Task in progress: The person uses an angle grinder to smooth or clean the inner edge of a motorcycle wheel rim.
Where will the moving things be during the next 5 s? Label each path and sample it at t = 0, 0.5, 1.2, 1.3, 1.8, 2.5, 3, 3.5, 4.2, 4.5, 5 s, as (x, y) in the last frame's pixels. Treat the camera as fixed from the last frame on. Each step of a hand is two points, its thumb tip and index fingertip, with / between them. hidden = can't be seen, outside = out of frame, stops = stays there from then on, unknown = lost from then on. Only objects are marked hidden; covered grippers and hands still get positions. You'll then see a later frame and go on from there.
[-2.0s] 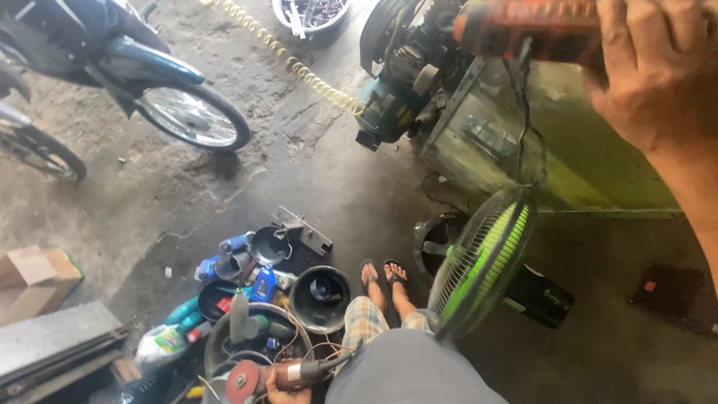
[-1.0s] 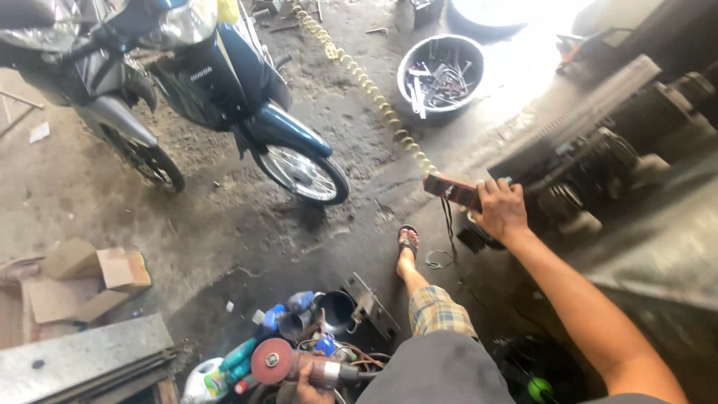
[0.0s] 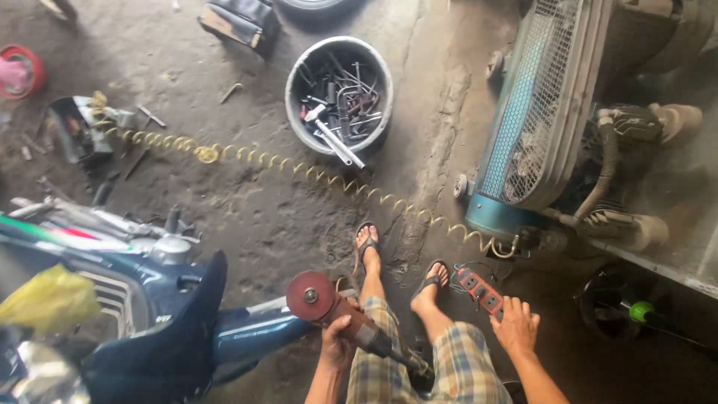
orange power strip: (480, 291) (446, 244) (419, 172) stops
red angle grinder: (348, 321) (363, 245) (353, 232) (353, 232) (362, 237) (439, 234) (377, 228) (215, 133) (244, 137) (253, 110) (57, 50)
left hand: (348, 319)/(344, 296) (367, 244)/(360, 233) (357, 230)/(349, 220) (356, 229)/(349, 220) (359, 244)/(357, 231) (300, 201)/(296, 194) (277, 169)/(282, 155) (112, 264)/(110, 245) (174, 200)/(203, 121) (210, 171)/(240, 96) (34, 101)/(138, 34)
right hand: (492, 318)/(505, 295) (452, 263)/(463, 251) (423, 195)/(440, 179) (427, 209)/(443, 196) (371, 246)/(376, 227) (445, 245)/(415, 234) (392, 236)/(363, 204) (254, 120)/(204, 100) (263, 127)/(271, 105) (251, 122)/(273, 106) (353, 56)/(367, 34)

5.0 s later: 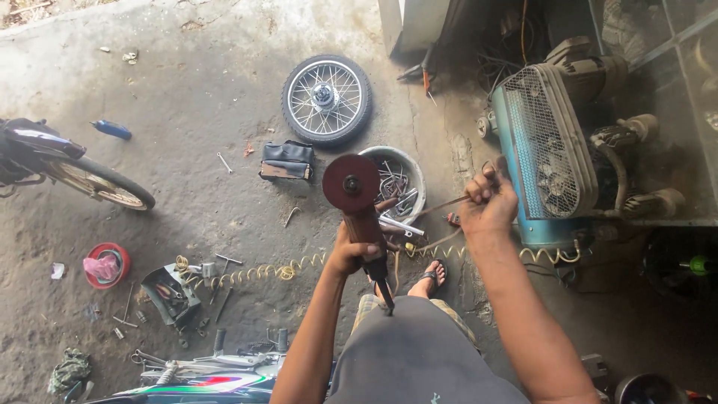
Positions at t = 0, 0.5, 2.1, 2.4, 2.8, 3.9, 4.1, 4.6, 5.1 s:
red angle grinder: (362, 222) (330, 214) (331, 180) (309, 96) (370, 113) (327, 38) (337, 88) (355, 159) (359, 156)
left hand: (374, 250)/(387, 200) (340, 239)/(350, 203) (349, 201)/(348, 186) (354, 114)/(330, 88) (397, 125)/(384, 113) (344, 57)/(340, 43) (347, 102)/(345, 91) (361, 169)/(360, 168) (366, 163)/(361, 165)
right hand: (497, 169)/(500, 157) (441, 244)/(435, 236) (623, 232)/(620, 228) (715, 202)/(707, 199) outside/(714, 192) unknown

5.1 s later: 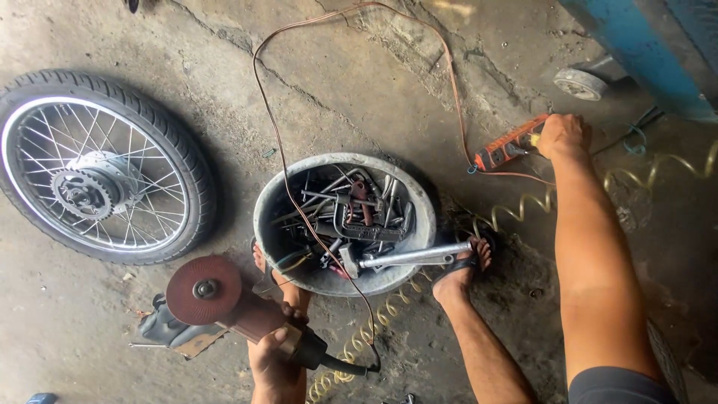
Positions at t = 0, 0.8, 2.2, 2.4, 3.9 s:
red angle grinder: (256, 316) (258, 310) hidden (460, 224) outside
small black padded stool: (177, 325) (177, 325) (177, 325) (177, 325) (149, 323)
left hand: (282, 330)/(277, 305) (283, 325)/(288, 303) outside/(242, 371) outside/(247, 391) (138, 356)/(141, 333)

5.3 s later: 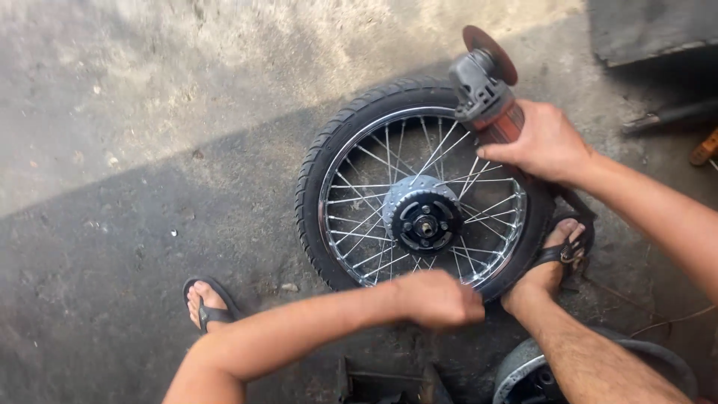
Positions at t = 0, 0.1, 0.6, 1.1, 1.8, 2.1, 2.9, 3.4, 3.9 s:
red angle grinder: (498, 114) (509, 104) (559, 162) (580, 186) (581, 181) (582, 174) (617, 189) (644, 178) (663, 235)
spoked motorcycle wheel with tire: (424, 196) (424, 196) (424, 196) (424, 196) (424, 196) (424, 196) (428, 211) outside outside
black sprocket hub: (425, 223) (425, 223) (425, 216) (425, 221) (261, 152) (218, 207) stops
left hand: (460, 322)/(466, 315) (442, 266)/(468, 251) (422, 260)/(469, 200) (408, 257)/(459, 202) (283, 182)/(250, 103) (260, 162)/(205, 107) (324, 180)/(290, 154) (383, 306)/(295, 129) (454, 340)/(557, 305)
right hand: (482, 155)/(496, 126) (496, 146)/(516, 114) (539, 197)/(557, 166) (560, 220)/(575, 193) (561, 211)/(580, 187) (562, 204)/(582, 186) (590, 212)/(600, 200) (611, 199)/(625, 180) (636, 259)/(642, 213)

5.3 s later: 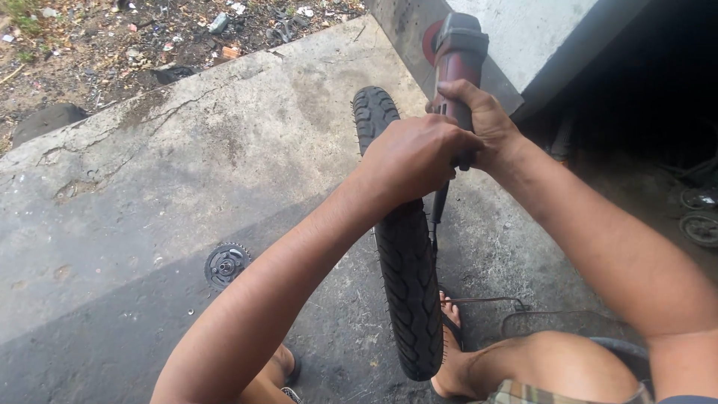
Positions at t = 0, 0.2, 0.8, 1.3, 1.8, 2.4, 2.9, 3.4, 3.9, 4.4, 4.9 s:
red angle grinder: (457, 81) (453, 75) (427, 85) (480, 134) (476, 227) (471, 231) (460, 229) (457, 229) (459, 234) stops
spoked motorcycle wheel with tire: (398, 233) (398, 233) (398, 233) (388, 231) (375, 235) (383, 231) (360, 232) (362, 233) stops
left hand: (450, 153)/(479, 149) (443, 154)/(476, 149) (418, 173)/(439, 159) (399, 133)/(392, 112) (350, 142)/(357, 126) (334, 143)/(336, 115) (331, 143)/(345, 124) (343, 145)/(354, 123) stops
right hand: (446, 85)/(438, 91) (440, 79)/(435, 84) (411, 99)/(408, 105) (467, 157)/(472, 146) (473, 251)/(471, 228) (477, 262)/(464, 238) (462, 256)/(461, 243) (461, 254)/(457, 240) (463, 259)/(461, 248) stops

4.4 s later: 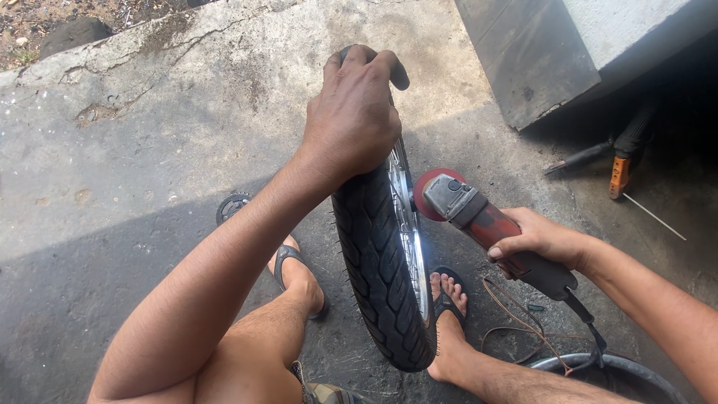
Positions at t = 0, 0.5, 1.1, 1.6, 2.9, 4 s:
right hand: (490, 255)/(483, 240) (490, 254)/(482, 239) (493, 245)/(489, 233) (495, 244)/(489, 233) (493, 238)/(488, 231) (484, 242)/(486, 232)

